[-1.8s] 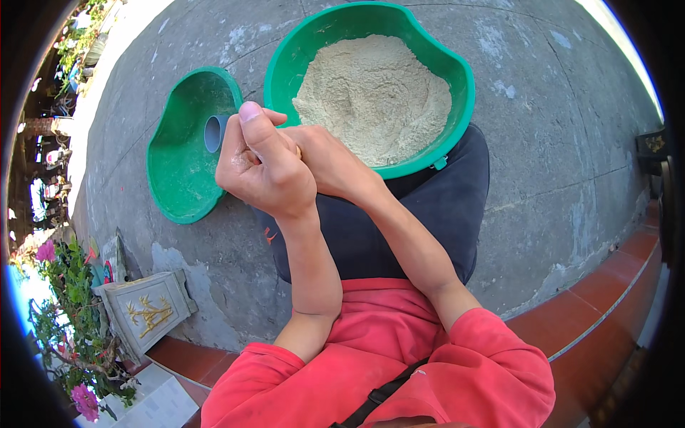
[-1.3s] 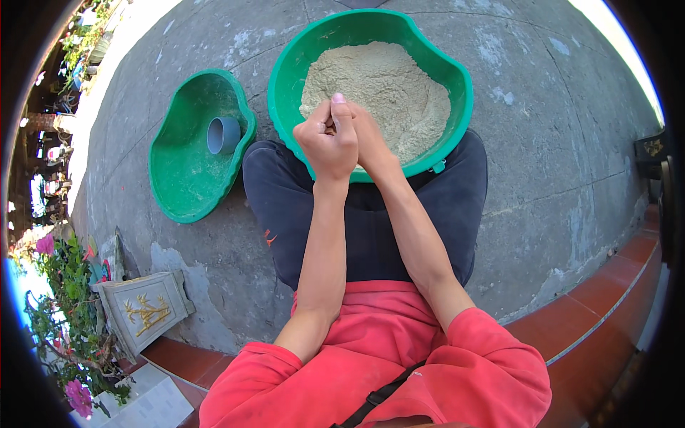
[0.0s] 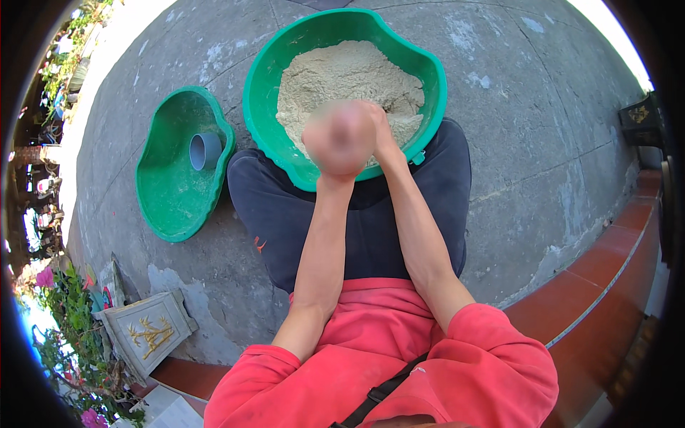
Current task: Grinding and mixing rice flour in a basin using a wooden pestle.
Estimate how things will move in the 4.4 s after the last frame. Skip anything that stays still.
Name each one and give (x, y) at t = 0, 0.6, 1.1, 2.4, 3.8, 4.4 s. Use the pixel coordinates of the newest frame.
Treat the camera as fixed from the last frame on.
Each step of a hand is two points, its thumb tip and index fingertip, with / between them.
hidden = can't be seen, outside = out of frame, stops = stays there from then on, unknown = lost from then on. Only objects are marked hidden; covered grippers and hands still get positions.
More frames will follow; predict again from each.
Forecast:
wooden pestle: hidden (348, 128) hidden hidden (355, 106) hidden
left hand: (344, 108)/(354, 128) (289, 97)/(315, 116) (383, 123)/(378, 136) (268, 103)/(297, 124) (321, 119)/(336, 135) (339, 117)/(349, 132)
right hand: (349, 121)/(349, 116) (344, 137)/(350, 126) (344, 116)/(342, 115) (289, 165)/(292, 156) (327, 134)/(330, 134) (328, 150)/(325, 141)

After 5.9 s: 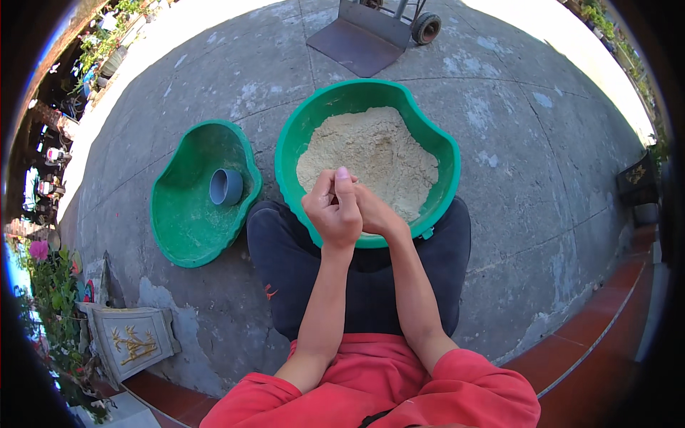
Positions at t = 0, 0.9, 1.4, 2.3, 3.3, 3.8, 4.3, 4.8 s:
wooden pestle: hidden hidden hidden (375, 195) (367, 199) (312, 182) (319, 209) (308, 197)
left hand: (340, 170)/(352, 188) (350, 188)/(367, 201) (346, 172)/(358, 194) (346, 169)/(358, 185) (321, 166)/(336, 184) (281, 178)/(300, 188) (247, 173)/(266, 181) (265, 170)/(281, 180)
right hand: (333, 209)/(331, 200) (361, 213)/(369, 213) (340, 215)/(342, 205) (344, 201)/(348, 196) (334, 202)/(333, 194) (298, 190)/(300, 181) (323, 212)/(328, 208) (304, 198)/(313, 196)

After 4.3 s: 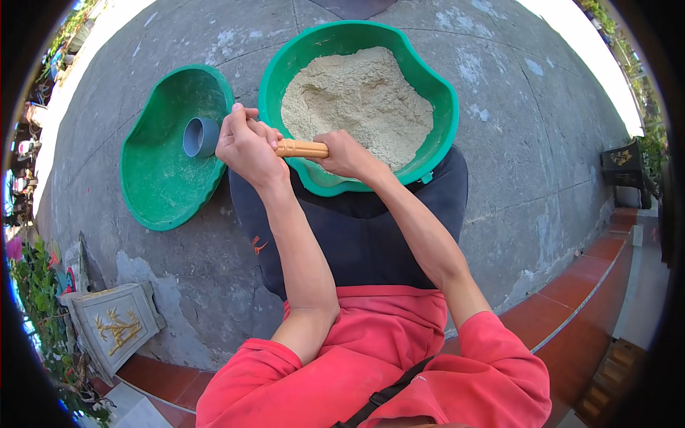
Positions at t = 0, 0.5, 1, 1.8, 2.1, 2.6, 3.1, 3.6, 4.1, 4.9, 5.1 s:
wooden pestle: (310, 150) (297, 138) (284, 146) (312, 144) (292, 143) (319, 117) (280, 133) (335, 144) (359, 139) (313, 153) (342, 137)
left hand: (231, 109)/(254, 117) (252, 105)/(269, 116) (249, 97)/(274, 110) (266, 99)/(285, 112) (229, 102)/(253, 115) (282, 95)/(303, 107) (229, 101)/(255, 109) (283, 92)/(308, 109) (317, 115)/(342, 128) (263, 90)/(290, 107) (340, 103)/(346, 114)
right hand: (311, 156)/(316, 151) (290, 141)/(300, 139) (273, 150)/(283, 147) (317, 143)/(321, 142) (298, 148)/(300, 143) (302, 128)/(307, 120) (280, 144)/(278, 139) (332, 147)/(332, 141) (356, 138)/(356, 135) (306, 167)/(311, 159) (330, 140)/(331, 139)

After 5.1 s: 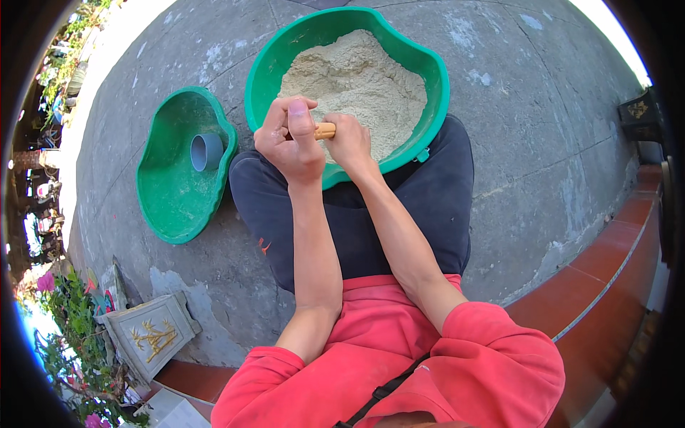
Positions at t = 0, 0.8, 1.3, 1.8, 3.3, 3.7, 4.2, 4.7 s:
wooden pestle: (325, 131) (321, 136) (356, 129) (308, 122) (321, 142) (333, 127) (330, 109) (338, 115)
left hand: (296, 103)/(311, 110) (238, 115)/(277, 121) (266, 130)/(301, 124) (248, 119)/(280, 124) (247, 109)/(273, 119) (261, 124)/(293, 126) (353, 117)/(357, 126) (306, 113)/(324, 125)
right hand: (323, 135)/(324, 133) (333, 136)/(334, 133) (297, 137)/(300, 131) (309, 123)/(313, 115) (322, 149)/(329, 146) (347, 124)/(349, 121) (323, 106)/(329, 108) (344, 109)/(341, 106)

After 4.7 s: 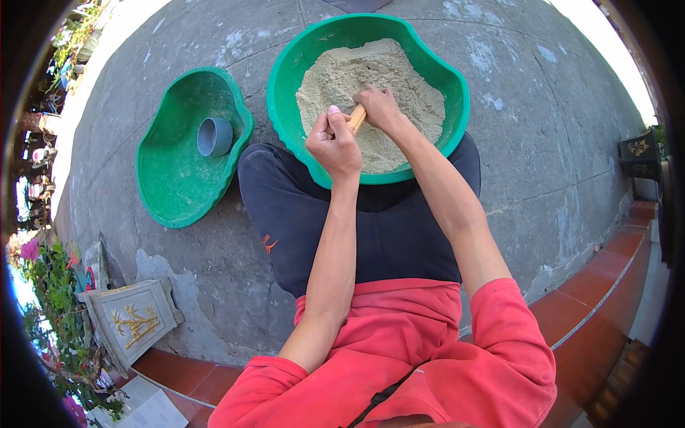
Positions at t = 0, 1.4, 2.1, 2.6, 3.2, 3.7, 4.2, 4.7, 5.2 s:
wooden pestle: (358, 117) (333, 86) (330, 142) (282, 113) (301, 127) (300, 145) (322, 129) (353, 136) hidden
left hand: (333, 109)/(347, 124) (311, 89)/(325, 100) (250, 112)/(266, 114) (230, 115)/(251, 116) (233, 104)/(266, 100) (224, 129)/(247, 126) (272, 110)/(300, 118) (292, 103)/(319, 118) (398, 126)/(398, 141)
right hand: (361, 112)/(358, 109) (326, 92)/(330, 85) (345, 151)/(355, 144) (276, 121)/(291, 109) (296, 138)/(302, 130) (319, 144)/(320, 141) (322, 132)/(329, 127) (353, 141)/(359, 135) (368, 140)/(379, 134)

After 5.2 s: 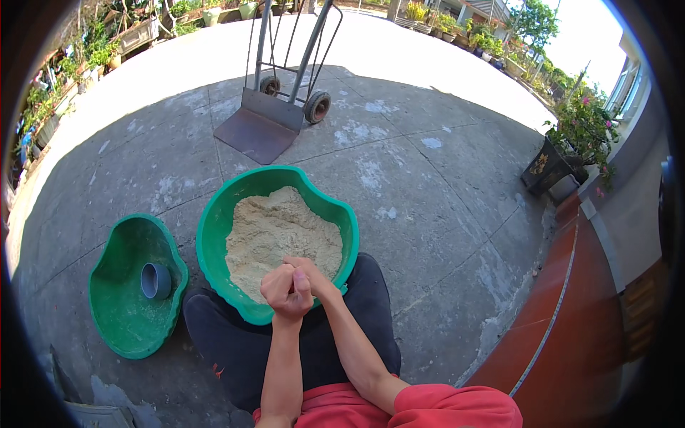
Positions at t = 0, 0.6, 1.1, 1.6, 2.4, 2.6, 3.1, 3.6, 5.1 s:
wooden pestle: hidden hidden (261, 284) (256, 299) (265, 294) (266, 277) (259, 286) (250, 296) (273, 283)
left hand: (290, 268)/(295, 278) (245, 267)/(260, 280) (231, 265)/(250, 278) (228, 265)/(247, 279) (230, 260)/(251, 276) (230, 260)/(248, 271) (276, 258)/(283, 271) (192, 269)/(217, 281) (254, 257)/(274, 272)
right hand: (280, 279)/(288, 273) (250, 282)/(256, 277) (251, 297)/(254, 291) (244, 308)/(243, 302) (257, 308)/(257, 297) (266, 284)/(264, 278) (253, 272)/(249, 268) (251, 307)/(253, 296) (258, 275)/(254, 268)

